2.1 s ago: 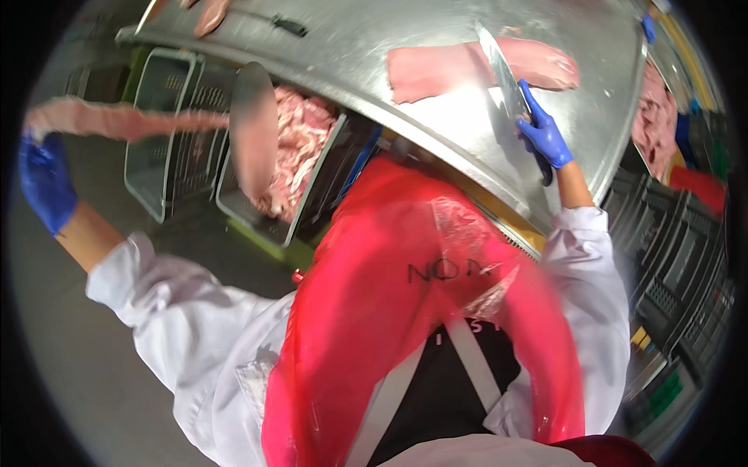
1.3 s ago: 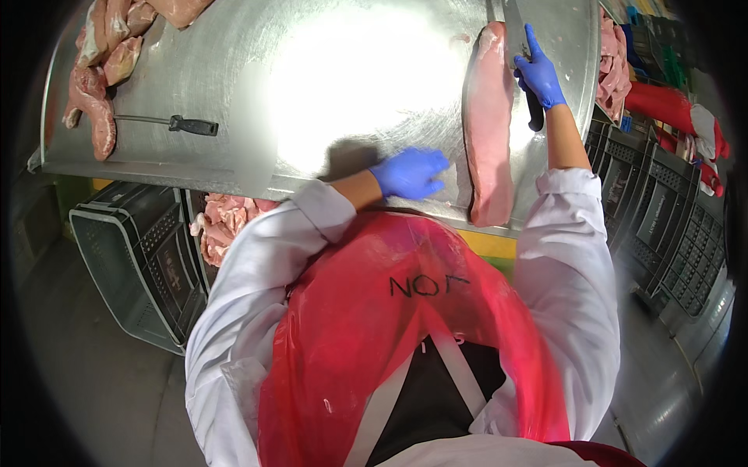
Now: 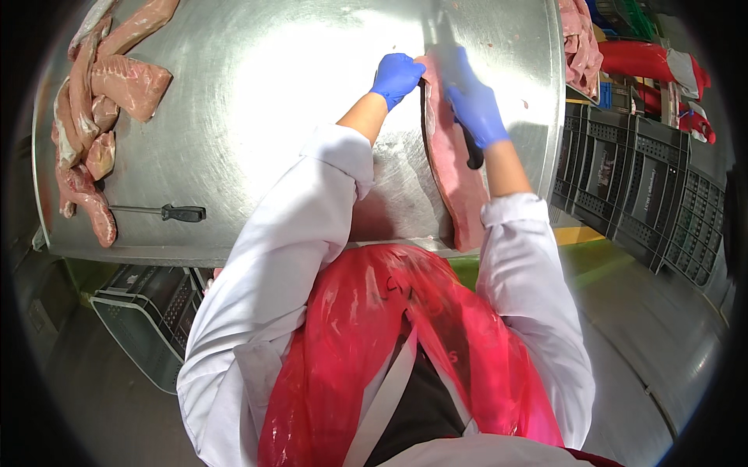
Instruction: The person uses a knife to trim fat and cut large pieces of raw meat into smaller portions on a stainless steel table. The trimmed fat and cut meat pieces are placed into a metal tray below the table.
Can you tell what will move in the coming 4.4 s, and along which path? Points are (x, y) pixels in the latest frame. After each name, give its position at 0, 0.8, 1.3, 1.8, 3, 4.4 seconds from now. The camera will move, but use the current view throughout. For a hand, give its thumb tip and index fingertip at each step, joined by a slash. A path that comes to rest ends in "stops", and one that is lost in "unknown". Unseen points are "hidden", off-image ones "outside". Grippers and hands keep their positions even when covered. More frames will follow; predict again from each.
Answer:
large knife with black handle: (456, 82) (464, 126) (479, 207) (480, 176) (523, 135) (555, 219)
trimmed pink pork loin: (451, 158) (458, 169) (442, 151) (442, 151) (494, 149) (647, 75)
small meat scrap: hidden hidden (409, 69) (255, 179) hidden hidden
left hand: (419, 68)/(416, 72) (453, 57)/(451, 57) (403, 80)/(409, 59) (249, 188)/(247, 183) (440, 142)/(440, 111) (652, 51)/(630, 32)
right hand: (456, 92)/(465, 54) (461, 142)/(453, 101) (477, 238)/(488, 202) (460, 198)/(485, 172) (517, 144)/(528, 129) (546, 245)/(564, 224)

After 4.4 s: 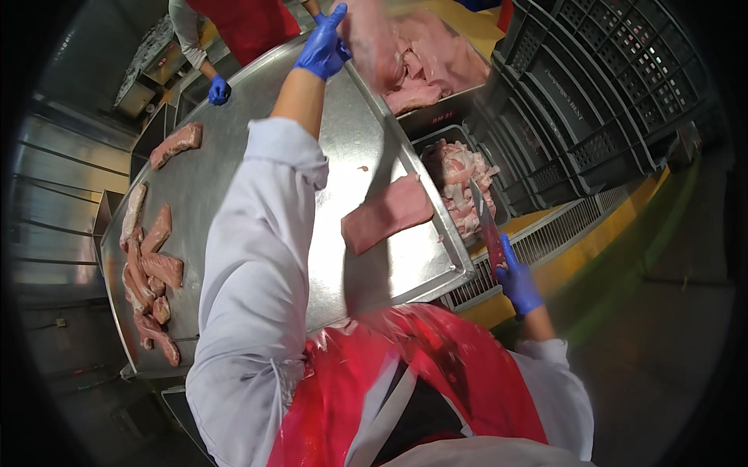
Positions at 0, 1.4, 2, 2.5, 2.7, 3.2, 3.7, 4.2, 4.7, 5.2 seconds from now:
large knife with black handle: (491, 239) (501, 245) (469, 242) (341, 219) (344, 217) (347, 217) (374, 228) (401, 236) (395, 228) (382, 222)
cut portion of pork loin: (387, 214) (404, 18) hidden hidden hidden hidden hidden hidden hidden hidden
fat-covered pork loin: (161, 269) (161, 269) (161, 269) (161, 269) (160, 261) (170, 275) (210, 252) (251, 237) (278, 237) (265, 242)
left hand: (350, 22)/(352, 29) (410, 20)/(402, 32) (283, 238)/(274, 236) (187, 271)/(175, 282) (173, 248)/(159, 268) (177, 270)/(163, 276) (244, 264)/(237, 250) (254, 266)/(232, 248) (296, 209)/(263, 192) (254, 199)/(238, 190)
right hand: (499, 272)/(506, 237) (506, 274)/(510, 252) (469, 248)/(467, 216) (345, 234)/(345, 205) (346, 234)/(348, 205) (349, 236)/(354, 209) (369, 247)/(377, 224) (397, 253)/(406, 233) (391, 237)/(396, 217) (378, 234)/(383, 208)

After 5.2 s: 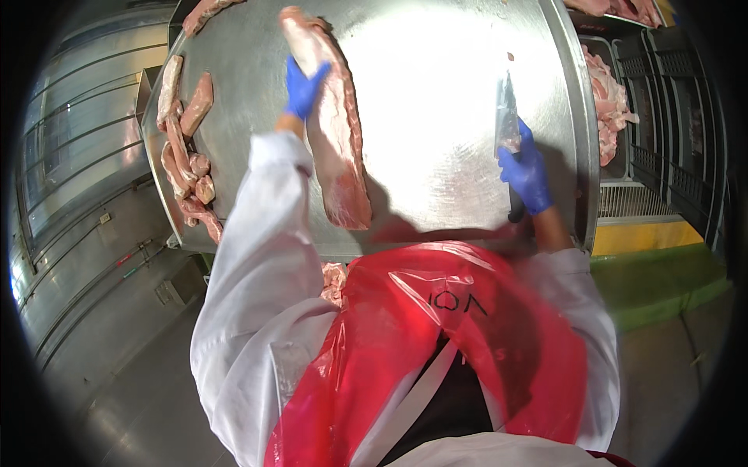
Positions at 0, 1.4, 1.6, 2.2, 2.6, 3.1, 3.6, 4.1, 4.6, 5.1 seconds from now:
large knife with black handle: (507, 134) (375, 98) (376, 131) (431, 270) (553, 238) (522, 144) (355, 186) (362, 252) (372, 210) (432, 95)
fat-covered pork loin: (333, 123) (347, 140) (349, 151) (361, 130) (361, 133) (374, 112) (353, 142) stops
long strip of meat trimming: hidden hidden hidden hidden hidden (381, 94) (275, 187) (230, 286) (240, 330) hidden
left hand: (320, 65)/(296, 53) (338, 105)/(329, 76) (334, 107)/(321, 81) (366, 107)/(323, 78) (326, 137)/(339, 108) (349, 94)/(341, 90) (226, 161)/(236, 156) (160, 270)/(161, 261) (197, 359)/(200, 355) (292, 268)/(279, 259)
right hand: (499, 149)/(513, 114) (364, 98)/(363, 62) (366, 132)/(368, 94) (454, 295)/(445, 258) (546, 271)/(571, 229) (524, 178)/(534, 121) (348, 193)/(330, 160) (355, 253)/(338, 222) (384, 220)/(368, 185) (422, 91)/(420, 54)

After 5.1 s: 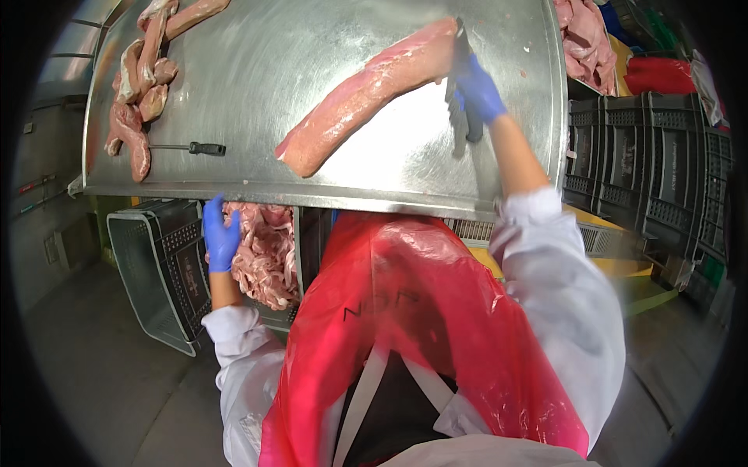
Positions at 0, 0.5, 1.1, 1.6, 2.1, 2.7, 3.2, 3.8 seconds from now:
large knife with black handle: (464, 76) (506, 116) (453, 43) (476, 72) (439, 55) (473, 110) (431, 95) (346, 127)
fat-covered pork loin: (368, 89) (396, 77) (394, 79) (382, 84) (365, 98) stops
thin strip of meat trimming: hidden hidden (424, 24) (414, 16) (413, 19) (341, 27) (354, 17) (255, 57)
left hand: (238, 208)/(224, 193) (402, 62)/(389, 60) (426, 29)/(418, 35) (418, 20)/(408, 23) outside/(410, 1) outside outside (177, 73)/(175, 42)
right hand: (462, 69)/(468, 46) (505, 131)/(511, 98) (463, 59)/(458, 35) (484, 78)/(462, 48) (459, 69)/(433, 40) (493, 115)/(462, 86) (436, 95)/(411, 68) (372, 133)/(349, 105)

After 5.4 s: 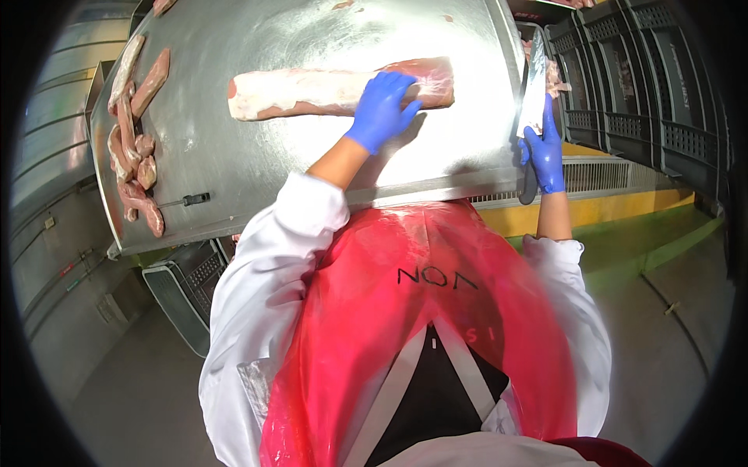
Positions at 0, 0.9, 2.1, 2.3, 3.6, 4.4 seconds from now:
large knife with black handle: (534, 111) (449, 142) (387, 117) (375, 156) (354, 127) (328, 144)
strip of white fat: hidden (415, 82) (370, 69) (341, 54) hidden hidden
strip of white fat: hidden hidden hidden hidden (330, 87) (274, 95)
left hand: (419, 103)/(415, 86) (415, 78)/(410, 77) (399, 22)/(394, 28) (332, 4)/(333, 9) (325, 75)/(321, 73) (268, 62)/(271, 69)
right hand: (525, 129)/(547, 97) (453, 153)/(452, 113) (376, 108)/(388, 68) (386, 170)/(387, 131) (354, 145)/(364, 105) (320, 140)/(324, 101)

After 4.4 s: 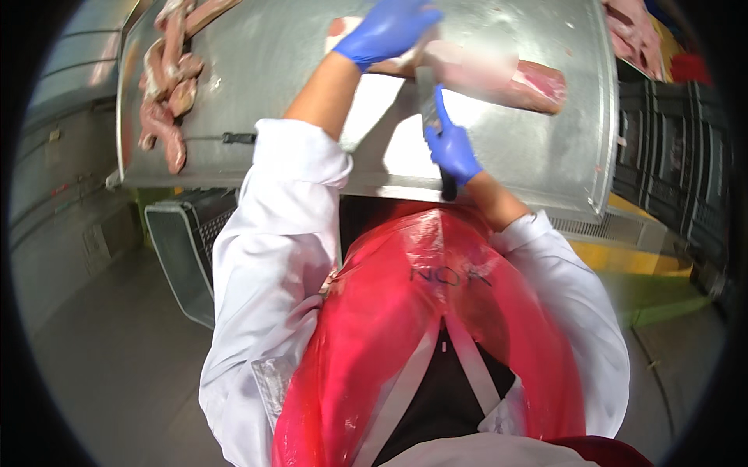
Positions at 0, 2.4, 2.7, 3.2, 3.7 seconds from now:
large knife with black handle: (432, 123) (518, 140) (548, 110) (534, 108) (514, 153)
fat-covered pork loin: (450, 68) (450, 68) (450, 68) (448, 78) (449, 101)
right hand: (427, 115)/(440, 78) (517, 163)/(525, 124) (545, 128)/(560, 94) (536, 119)/(546, 85) (515, 163)/(528, 125)

